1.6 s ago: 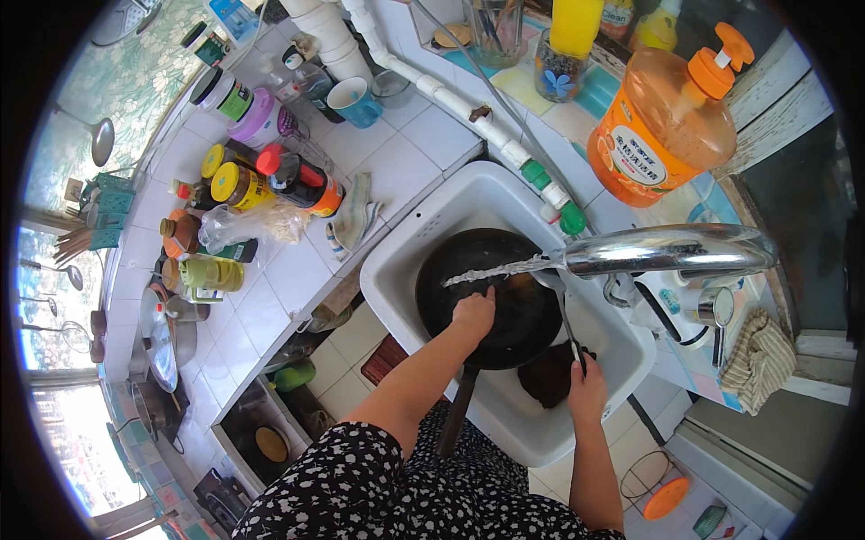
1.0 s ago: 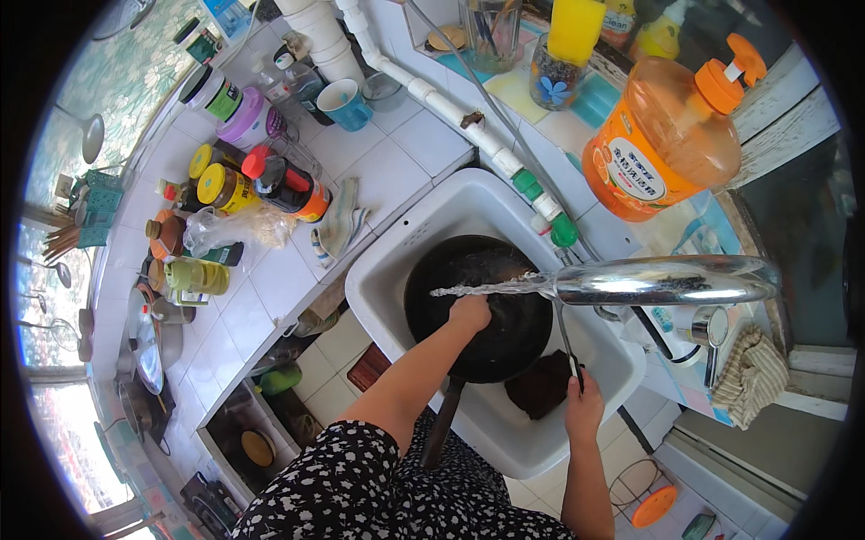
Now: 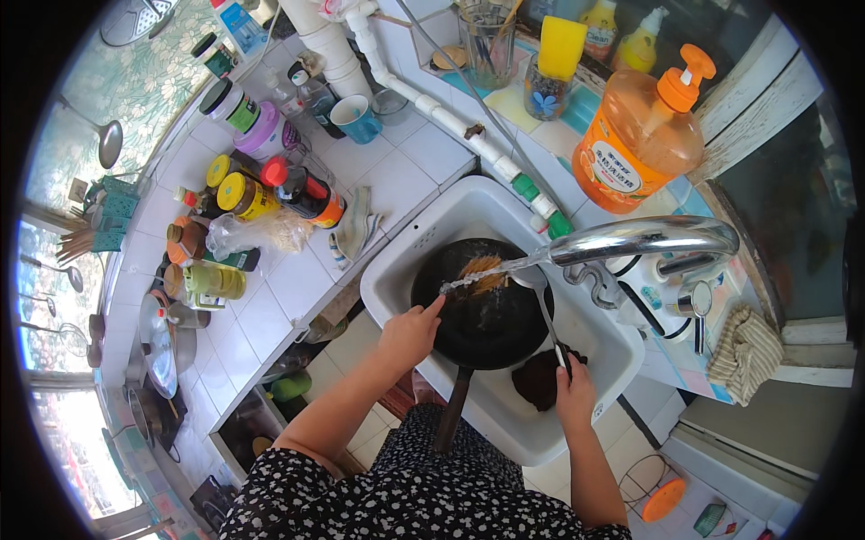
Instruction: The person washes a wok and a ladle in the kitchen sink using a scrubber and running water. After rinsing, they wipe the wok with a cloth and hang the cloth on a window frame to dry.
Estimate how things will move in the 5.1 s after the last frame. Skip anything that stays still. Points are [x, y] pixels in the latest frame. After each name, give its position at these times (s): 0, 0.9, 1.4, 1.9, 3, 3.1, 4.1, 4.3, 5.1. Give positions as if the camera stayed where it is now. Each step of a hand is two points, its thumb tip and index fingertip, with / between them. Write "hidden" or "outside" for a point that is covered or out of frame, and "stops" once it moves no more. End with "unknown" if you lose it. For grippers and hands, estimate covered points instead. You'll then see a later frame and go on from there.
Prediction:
metal spatula: [546, 316] [538, 330] [521, 341] [510, 326] hidden hidden [513, 334] [513, 334] [486, 318]
brown-bristled pot brush: [477, 277] [472, 309] [447, 282] [458, 292] [424, 83] [423, 45] [482, 21] stops
left hand: [432, 325]/[442, 301] [446, 330]/[448, 316] [405, 334]/[406, 310] [407, 342]/[406, 332] [390, 37]/[387, 23] outside [426, 324]/[437, 317] [450, 400]/[453, 407] [407, 392]/[405, 382]
right hand: [562, 368]/[570, 354] [547, 383]/[558, 372] [531, 370]/[542, 363] [479, 332]/[487, 324] [483, 322]/[489, 297] [485, 325]/[491, 302] [502, 399]/[509, 403] [476, 395]/[477, 403] [468, 340]/[488, 335]

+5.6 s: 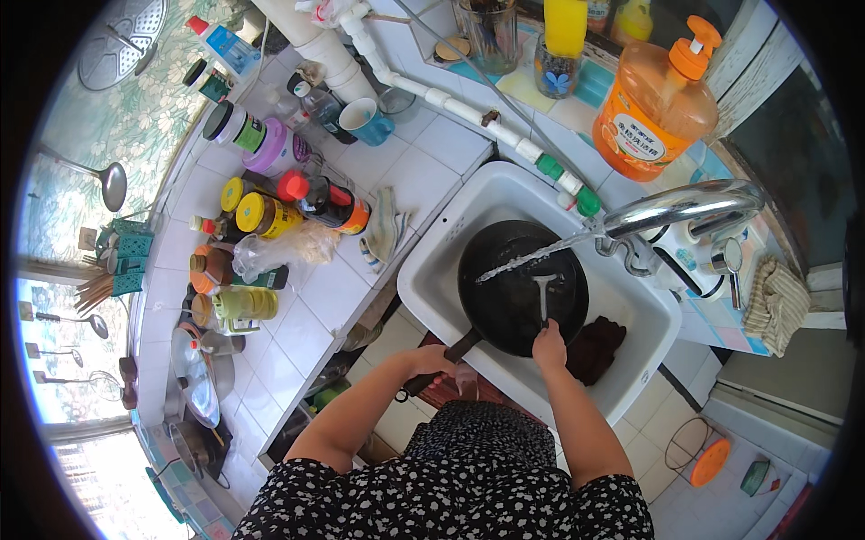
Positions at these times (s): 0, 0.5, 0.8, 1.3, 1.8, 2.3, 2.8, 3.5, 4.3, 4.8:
black wok with long handle: [523, 288] [523, 286] [522, 285] [520, 287] [521, 286] [522, 286] [524, 288] [473, 249] [505, 291] [500, 273]
metal spatula: [543, 302] [502, 303] [500, 306] [510, 322] [514, 303] [517, 306] [527, 314] [573, 320] [552, 347] [569, 305]
left hand: [456, 376]/[451, 368] [461, 377]/[457, 372] [461, 376]/[455, 375] [460, 378]/[456, 373] [459, 375]/[455, 369] [462, 371]/[456, 371] [469, 375]/[469, 375] [394, 388]/[380, 363] [422, 421]/[429, 406] [403, 418]/[407, 396]
right hand: [539, 329]/[548, 321] [512, 325]/[516, 318] [516, 333]/[519, 326] [527, 349]/[534, 338] [536, 331]/[541, 314] [539, 335]/[544, 317] [542, 340]/[549, 325] [588, 358]/[595, 339] [581, 382]/[583, 358] [588, 347]/[594, 325]

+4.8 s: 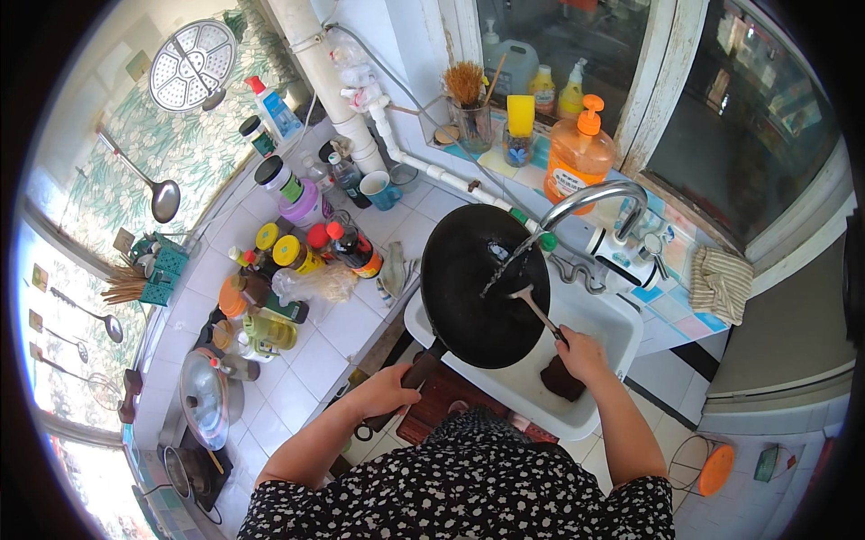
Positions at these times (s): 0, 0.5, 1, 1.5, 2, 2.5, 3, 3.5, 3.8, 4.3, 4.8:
black wok with long handle: [485, 286] [457, 259] [430, 275] [424, 276] [432, 279] [432, 293] [433, 250] [430, 242] [429, 251] [433, 212] [425, 199]
metal spatula: [539, 312] [535, 331] [473, 319] [473, 303] [473, 303] [497, 292] [516, 307] [530, 328] [544, 325] [552, 337] [558, 332]
left hand: [418, 397]/[420, 384] [390, 371]/[383, 344] [379, 383]/[378, 371] [377, 394]/[382, 380] [387, 399]/[392, 387] [377, 415]/[381, 405] [368, 387]/[361, 354] [364, 376]/[356, 348] [368, 379]/[361, 353] [341, 353]/[330, 328] [364, 342]/[354, 333]
right hand: [560, 343]/[563, 329] [559, 365]/[566, 351] [495, 355]/[506, 333] [529, 310]/[535, 304] [647, 268]/[656, 276] [552, 318]/[558, 293] [560, 352]/[565, 339] [565, 371]/[573, 356] [576, 370]/[584, 356] [578, 379]/[588, 367] [583, 376]/[591, 363]

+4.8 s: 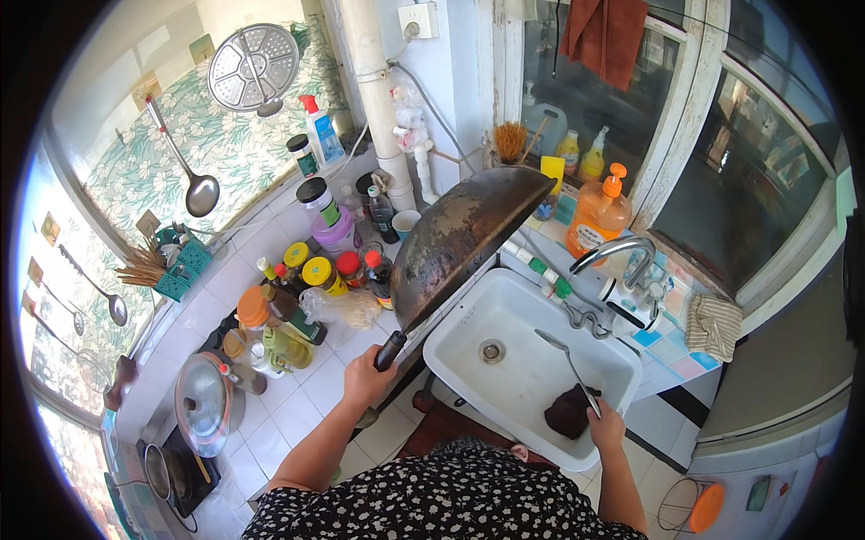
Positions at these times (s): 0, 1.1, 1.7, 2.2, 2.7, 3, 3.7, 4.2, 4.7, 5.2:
black wok with long handle: [465, 240] [438, 282] [453, 375] [398, 423] [335, 438] [299, 455] [263, 479] [240, 492] [181, 475] [168, 409]
metal spatula: [573, 367] [591, 373] [515, 372] [516, 356] [449, 387] [408, 401] [337, 450] [290, 436] [210, 428] [197, 311]
left hand: [394, 366]/[383, 356] [406, 413]/[402, 405] [466, 497]/[462, 489] [434, 531]/[428, 524] [378, 537]/[377, 528] outside/[352, 538] outside outside outside [217, 524]/[224, 515]
right hand: [589, 410]/[597, 399] [601, 411]/[609, 400] [568, 396]/[562, 375] [553, 389]/[548, 377] [490, 408]/[482, 410] [441, 425]/[434, 404] [340, 454]/[340, 440] [279, 410]/[266, 405] [175, 393]/[170, 382] [171, 239]/[166, 243]

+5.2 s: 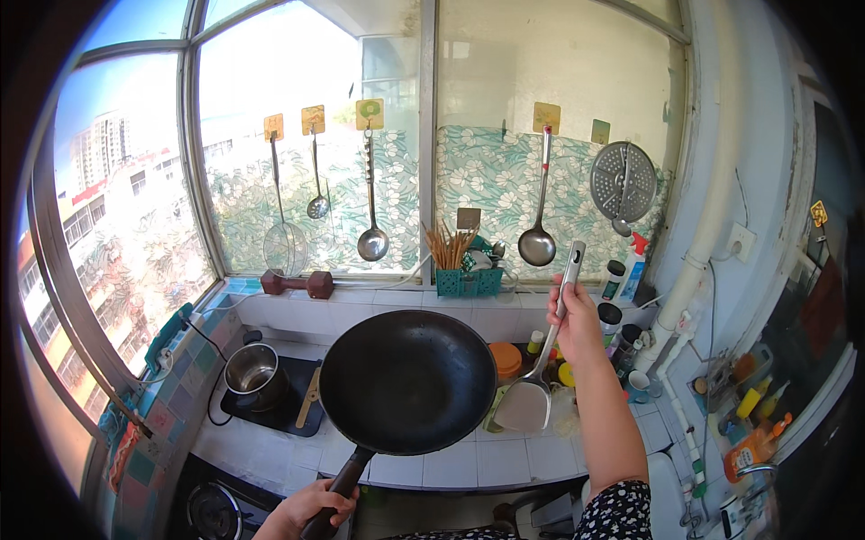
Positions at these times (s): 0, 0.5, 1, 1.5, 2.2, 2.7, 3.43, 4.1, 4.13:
black wok with long handle: [407, 382] [541, 314] [558, 293] [563, 293] [345, 454] [326, 496] [448, 468] [533, 479] [537, 480]
metal spatula: [546, 351] [602, 230] [587, 201] stops
left hand: [349, 502]/[356, 496] [506, 428]/[503, 428] [558, 401]/[548, 401] [569, 391]/[559, 392] outside outside outside [442, 527]/[448, 525] [446, 528]/[451, 525]
right hand: [568, 283]/[555, 279] [602, 185]/[596, 185] [587, 162]/[581, 165] [548, 226]/[538, 209] [409, 484]/[388, 480] [406, 516]/[397, 506] [509, 501]/[506, 488] outside outside

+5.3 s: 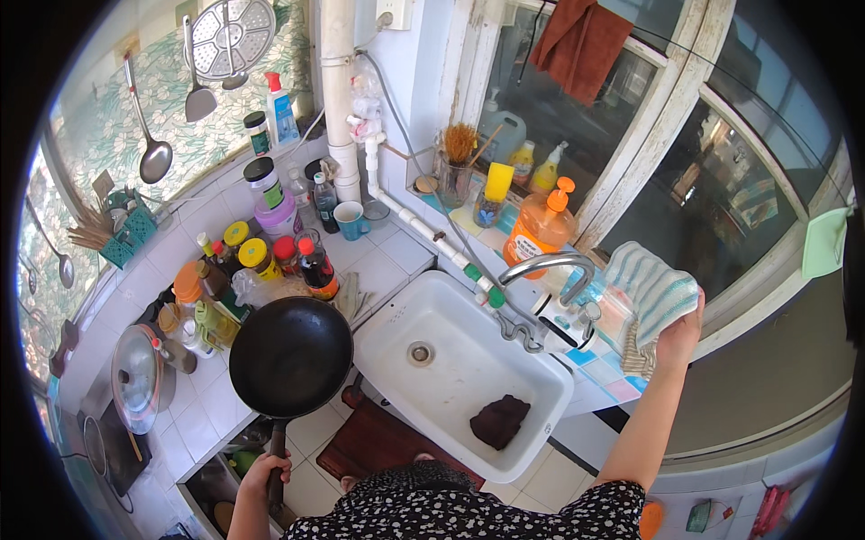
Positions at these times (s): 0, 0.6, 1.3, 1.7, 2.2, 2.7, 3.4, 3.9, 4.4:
black wok with long handle: [291, 356] [283, 360] [283, 366] [278, 366] [276, 371] [274, 370] [168, 506] hidden hidden
blue and white striped cloth: [651, 288] [285, 349] [269, 392] [285, 340] [238, 381] [317, 387] [190, 432] [181, 443] [182, 458]
left hand: [284, 462]/[287, 456] [289, 463]/[292, 457] [292, 471]/[294, 464] [290, 473]/[291, 468] [290, 480]/[290, 472] [291, 480]/[291, 471] outside outside outside
right hand: [686, 295]/[686, 280] [342, 343]/[332, 332] [292, 413]/[272, 400] [310, 363]/[293, 342] [260, 404]/[244, 389] [330, 405]/[325, 396] [165, 401]/[170, 423] [161, 419]/[162, 434] [162, 435]/[163, 448]

